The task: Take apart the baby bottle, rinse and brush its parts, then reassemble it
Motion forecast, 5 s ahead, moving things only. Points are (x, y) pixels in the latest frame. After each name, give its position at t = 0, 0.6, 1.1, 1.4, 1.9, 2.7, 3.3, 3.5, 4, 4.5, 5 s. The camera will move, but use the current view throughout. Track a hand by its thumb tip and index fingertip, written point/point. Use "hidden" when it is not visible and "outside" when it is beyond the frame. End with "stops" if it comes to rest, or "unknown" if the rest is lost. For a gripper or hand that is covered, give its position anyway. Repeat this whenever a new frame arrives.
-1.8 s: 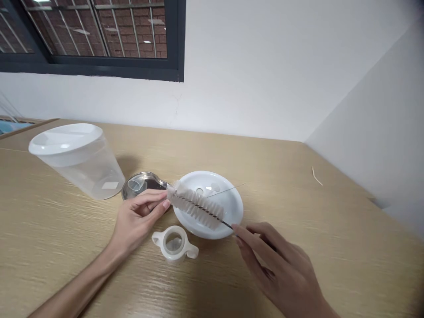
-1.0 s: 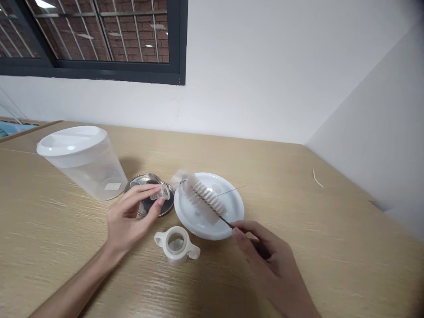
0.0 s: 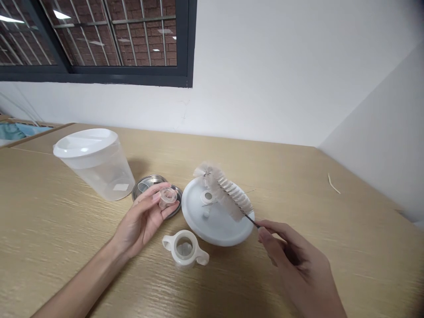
bottle brush with white bristles and blue handle: (230, 198) (220, 211) (222, 212) (223, 212) (221, 212) (222, 215) (224, 212) (232, 208) (240, 201) (231, 206) (228, 206)
clear silicone bottle nipple: (168, 197) (176, 203) (179, 205) (181, 205) (181, 205) (181, 204) (184, 204) (181, 207) (175, 207) (177, 202) (178, 201)
left hand: (164, 193)/(169, 187) (173, 198)/(182, 198) (175, 201)/(185, 201) (176, 202)/(184, 208) (178, 203)/(187, 202) (179, 204)/(187, 201) (181, 204)/(188, 201) (179, 201)/(186, 200) (173, 198)/(176, 192) (173, 198)/(171, 199) (173, 200)/(174, 193)
right hand: (261, 232)/(256, 227) (259, 241)/(250, 235) (263, 243)/(254, 235) (264, 245)/(256, 235) (262, 244)/(252, 235) (264, 249)/(255, 237) (269, 249)/(261, 236) (274, 245)/(266, 231) (276, 235)/(270, 228) (269, 238)/(262, 231) (263, 238)/(257, 230)

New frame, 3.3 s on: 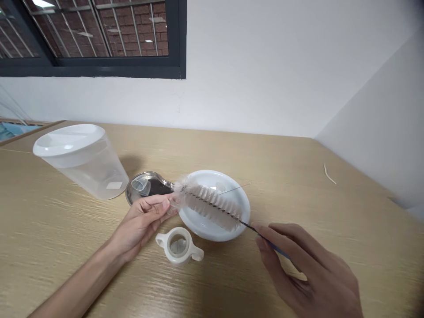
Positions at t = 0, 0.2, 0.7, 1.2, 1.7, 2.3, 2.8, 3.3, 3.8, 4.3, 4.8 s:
bottle brush with white bristles and blue handle: (218, 208) (227, 203) (234, 196) (225, 201) (222, 201) (222, 203) (217, 208) (232, 198) (260, 177) (278, 150) (282, 149)
clear silicone bottle nipple: (176, 201) (173, 204) (166, 204) (169, 200) (171, 198) (172, 198) (174, 199) (176, 210) (171, 208) (171, 250) (164, 257)
left hand: (173, 201)/(181, 197) (171, 198)/(178, 197) (165, 196)/(167, 189) (164, 195)/(163, 197) (165, 197)/(166, 189) (164, 198)/(166, 186) (167, 201)/(169, 187) (170, 216)/(172, 185) (169, 221)/(168, 181) (160, 268)/(174, 182) (148, 280)/(169, 181)
right hand: (264, 243)/(256, 231) (269, 239)/(261, 226) (272, 230)/(265, 222) (263, 233)/(257, 226) (258, 233)/(251, 224) (259, 235)/(253, 226) (259, 238)/(251, 230) (269, 231)/(263, 225) (277, 221)/(267, 222) (214, 224)/(238, 236) (205, 219)/(211, 184)

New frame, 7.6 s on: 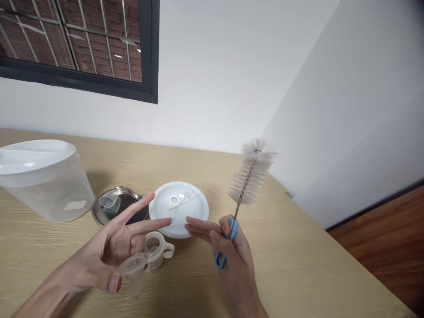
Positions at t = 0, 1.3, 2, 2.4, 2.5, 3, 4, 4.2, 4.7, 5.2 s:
bottle brush with white bristles and blue handle: (246, 184) (221, 184) (233, 191) (233, 190) (232, 188) (232, 187) (188, 192) (182, 201) (194, 193) (199, 190)
clear silicone bottle nipple: (134, 269) (135, 278) (139, 274) (140, 274) (140, 274) (144, 264) (142, 201) (142, 201) (140, 200) (122, 192)
left hand: (109, 290)/(149, 195) (101, 308)/(154, 202) (115, 305)/(155, 203) (114, 301)/(155, 203) (115, 302)/(154, 203) (126, 284)/(154, 200) (139, 205)/(138, 197) (139, 203)/(139, 198) (138, 202)/(136, 194) (127, 196)/(120, 187)
right hand: (214, 226)/(224, 238) (178, 236)/(189, 234) (169, 247)/(182, 211) (180, 242)/(188, 244) (183, 237)/(195, 246) (204, 221)/(219, 240) (208, 212)/(204, 213) (205, 219)/(201, 216) (213, 214)/(211, 210) (216, 211)/(214, 212)

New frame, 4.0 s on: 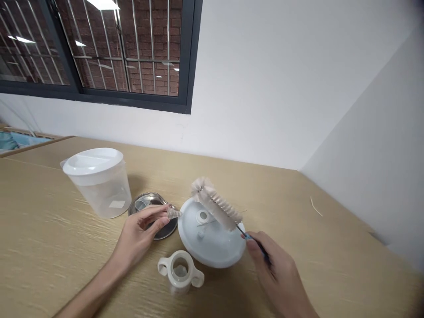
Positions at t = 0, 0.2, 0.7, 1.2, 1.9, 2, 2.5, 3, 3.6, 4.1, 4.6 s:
bottle brush with white bristles and blue handle: (222, 210) (214, 220) (229, 212) (235, 211) (234, 212) (234, 212) (231, 212) (242, 206) (261, 199) (259, 200) (228, 218)
clear silicone bottle nipple: (172, 213) (172, 213) (171, 211) (155, 200) (151, 203) (150, 204) (152, 205) (155, 207) hidden hidden hidden
white bottle collar ring: (203, 216) (203, 216) (203, 216) (203, 216) (203, 216) (203, 216) (203, 216) (203, 216) (205, 216) (204, 211) (188, 210)
left hand: (170, 217)/(169, 207) (170, 215)/(169, 208) (169, 214)/(168, 204) (159, 205)/(153, 193) (154, 207)/(152, 199) (153, 207)/(153, 200) (154, 206)/(155, 200) (156, 199)/(155, 203) (200, 217)/(207, 217) (200, 214)/(209, 206) (189, 218)/(183, 195)
right hand: (248, 242)/(242, 240) (243, 250)/(238, 245) (255, 245)/(251, 239) (259, 244)/(256, 243) (258, 245)/(256, 245) (258, 245)/(256, 244) (258, 247)/(256, 245) (270, 241)/(267, 242) (287, 233)/(280, 236) (286, 233)/(279, 236) (261, 249)/(254, 249)

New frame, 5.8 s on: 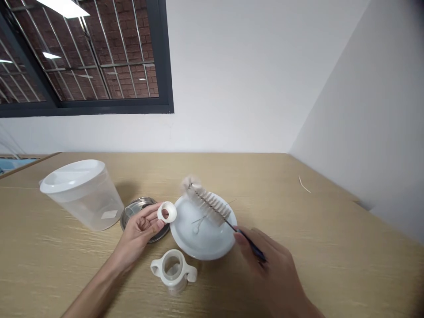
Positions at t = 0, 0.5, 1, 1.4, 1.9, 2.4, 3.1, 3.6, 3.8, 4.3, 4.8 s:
bottle brush with white bristles and blue handle: (212, 208) (206, 214) (200, 220) (204, 216) (206, 214) (208, 213) (207, 215) (209, 212) (199, 222) (207, 214) (208, 215)
white bottle collar ring: (167, 212) (168, 213) (169, 215) (167, 212) (165, 212) (162, 213) (162, 219) (163, 217) (163, 218) (161, 215) (165, 217)
left hand: (165, 220)/(167, 204) (167, 221)/(169, 204) (168, 222)/(168, 206) (167, 222)/(165, 204) (167, 225)/(159, 209) (164, 222)/(158, 203) (165, 228)/(164, 207) (169, 230)/(166, 208) (170, 233)/(167, 209) (168, 226)/(164, 209) (171, 229)/(164, 209)
right hand: (238, 239)/(232, 234) (234, 241)/(228, 237) (232, 246)/(227, 239) (233, 242)/(229, 240) (236, 242)/(232, 238) (237, 239)/(234, 240) (236, 242)/(231, 239) (236, 240)/(232, 240) (232, 245)/(228, 243) (235, 240)/(232, 242) (236, 241)/(233, 242)

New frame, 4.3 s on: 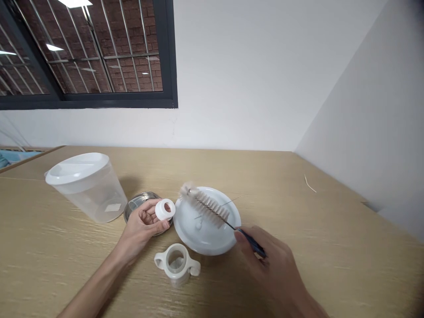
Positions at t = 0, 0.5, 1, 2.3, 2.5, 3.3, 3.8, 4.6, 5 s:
bottle brush with white bristles and blue handle: (211, 210) (212, 211) (204, 219) (210, 213) (210, 213) (212, 208) (208, 213) (202, 225) (202, 222)
left hand: (172, 221)/(168, 203) (174, 223)/(168, 203) (170, 221)/(159, 195) (171, 221)/(169, 203) (172, 220)/(170, 202) (167, 214)/(167, 205) (164, 209)/(167, 199) stops
right hand: (240, 237)/(237, 238) (241, 238)/(237, 239) (236, 241)/(232, 240) (242, 239)/(238, 238) (242, 240)/(238, 239) (240, 238)/(236, 234) (238, 240)/(235, 235) (234, 247)/(227, 240) (232, 243)/(227, 239)

